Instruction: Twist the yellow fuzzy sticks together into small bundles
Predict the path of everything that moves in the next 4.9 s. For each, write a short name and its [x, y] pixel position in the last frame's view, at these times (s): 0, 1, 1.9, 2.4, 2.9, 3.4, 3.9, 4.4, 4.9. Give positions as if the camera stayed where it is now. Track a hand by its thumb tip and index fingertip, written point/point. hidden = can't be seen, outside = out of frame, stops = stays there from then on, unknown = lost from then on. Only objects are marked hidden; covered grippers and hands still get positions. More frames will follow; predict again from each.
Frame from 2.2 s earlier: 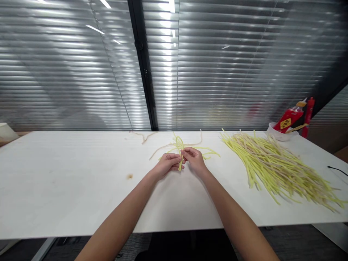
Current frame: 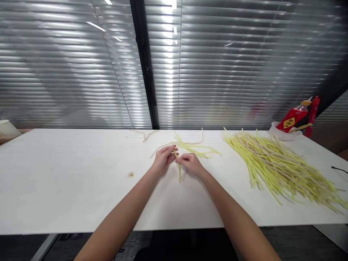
yellow fuzzy stick: [179, 162] [184, 150] [186, 147] [186, 148] [182, 152] [179, 156] [178, 156] [178, 156] [175, 153]
left hand: [175, 146]/[176, 146] [183, 154]/[183, 151] [183, 154]/[183, 155] [181, 152]/[180, 150] [178, 150]/[179, 152] [179, 151]/[178, 154] [179, 152]/[179, 155] [180, 152]/[178, 157] [174, 146]/[175, 149]
right hand: [177, 160]/[177, 163] [185, 149]/[183, 150] [187, 147]/[185, 146] [187, 147]/[188, 151] [182, 155]/[181, 159] [180, 159]/[179, 162] [180, 161]/[179, 164] [181, 162]/[179, 164] [177, 155]/[174, 162]

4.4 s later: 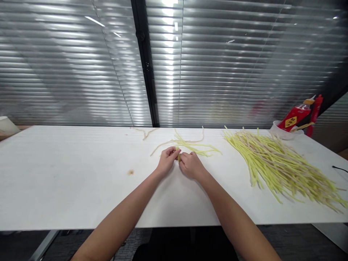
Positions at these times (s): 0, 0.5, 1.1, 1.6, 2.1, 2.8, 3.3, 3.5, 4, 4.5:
yellow fuzzy stick: [178, 154] [175, 151] [175, 151] [176, 153] [182, 172] stops
yellow fuzzy stick: hidden hidden hidden hidden [193, 148] [184, 144] [182, 146] [181, 145] [188, 147] [192, 150]
left hand: [181, 150]/[179, 156] [174, 144]/[175, 147] [174, 144]/[174, 147] [180, 153]/[178, 158] [182, 159]/[181, 160] [179, 149]/[179, 146] [170, 141]/[172, 144] [169, 140]/[171, 143] [180, 148]/[182, 151] [181, 149]/[182, 151]
right hand: [181, 160]/[180, 162] [178, 154]/[174, 160] [177, 155]/[177, 162] [188, 151]/[189, 148] [195, 149]/[195, 150] [189, 147]/[188, 147] [189, 147]/[187, 142] [189, 146]/[189, 143] [190, 144]/[191, 141] [198, 141]/[197, 138]

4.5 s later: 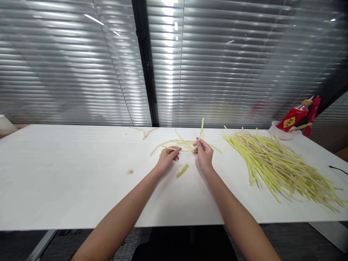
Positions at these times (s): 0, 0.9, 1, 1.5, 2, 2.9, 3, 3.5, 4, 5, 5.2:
yellow fuzzy stick: [192, 150] [175, 151] [175, 151] [175, 149] [174, 149] [172, 148] [172, 148] [172, 148] [172, 149] [174, 150] [178, 155]
left hand: [180, 149]/[182, 151] [172, 142]/[175, 142] [172, 142]/[175, 142] [172, 142]/[175, 143] [171, 141]/[172, 144] [168, 141]/[168, 146] [168, 141]/[168, 146] [167, 141]/[168, 147] [167, 141]/[168, 147] [169, 142]/[169, 146] [172, 143]/[172, 148]
right hand: [198, 141]/[196, 138] [184, 153]/[179, 151] [184, 153]/[179, 152] [184, 154]/[180, 155] [183, 153]/[179, 154] [177, 158]/[179, 150] [177, 157]/[179, 151] [178, 158]/[178, 151] [180, 156]/[178, 157] [177, 156]/[178, 148] [177, 157]/[174, 151]

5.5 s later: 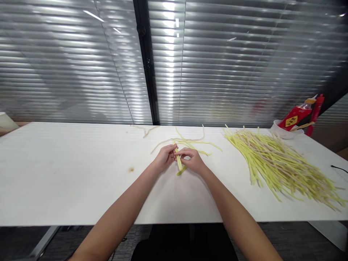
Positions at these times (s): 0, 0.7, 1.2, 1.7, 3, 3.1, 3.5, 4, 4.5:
yellow fuzzy stick: [179, 159] [179, 156] [180, 149] [180, 148] [177, 146] stops
left hand: [178, 144]/[177, 149] [181, 147]/[180, 152] [179, 150]/[183, 151] [182, 148]/[183, 154] [178, 144]/[180, 146] [178, 144]/[180, 146] [179, 146]/[179, 151] [178, 145]/[179, 150] [177, 145]/[180, 148]
right hand: [179, 158]/[173, 155] [177, 160]/[177, 158] [179, 157]/[182, 158] [179, 157]/[183, 159] [180, 151]/[180, 149] [180, 152]/[179, 150] [177, 154]/[177, 153] stops

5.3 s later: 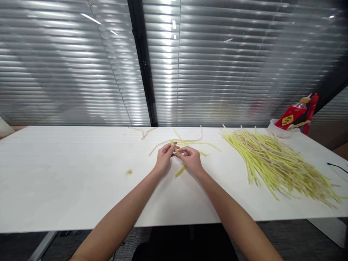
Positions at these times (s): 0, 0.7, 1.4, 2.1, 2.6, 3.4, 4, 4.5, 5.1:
left hand: [175, 145]/[178, 145] [178, 146]/[180, 149] [180, 149]/[184, 150] [180, 151]/[185, 152] [180, 150]/[182, 153] stops
right hand: [175, 153]/[178, 152] [183, 147]/[182, 145] [182, 149]/[182, 146] [183, 150]/[182, 149] [182, 150]/[183, 150] stops

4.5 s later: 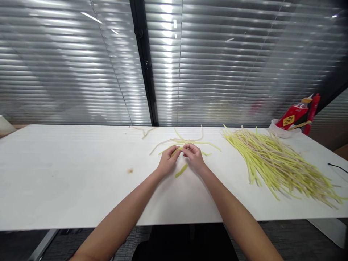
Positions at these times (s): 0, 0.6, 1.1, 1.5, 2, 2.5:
yellow fuzzy stick: [179, 150] [178, 151] [179, 149] [179, 152] [177, 169] [182, 167]
left hand: [181, 150]/[183, 153] [181, 151]/[183, 153] [180, 150]/[183, 152] [180, 150]/[183, 151] [181, 156]/[182, 154] [184, 170]/[189, 161]
right hand: [183, 149]/[184, 150] [183, 149]/[184, 151] [182, 148]/[181, 146] [188, 146]/[184, 145] [190, 145]/[186, 144] [191, 145]/[187, 145]

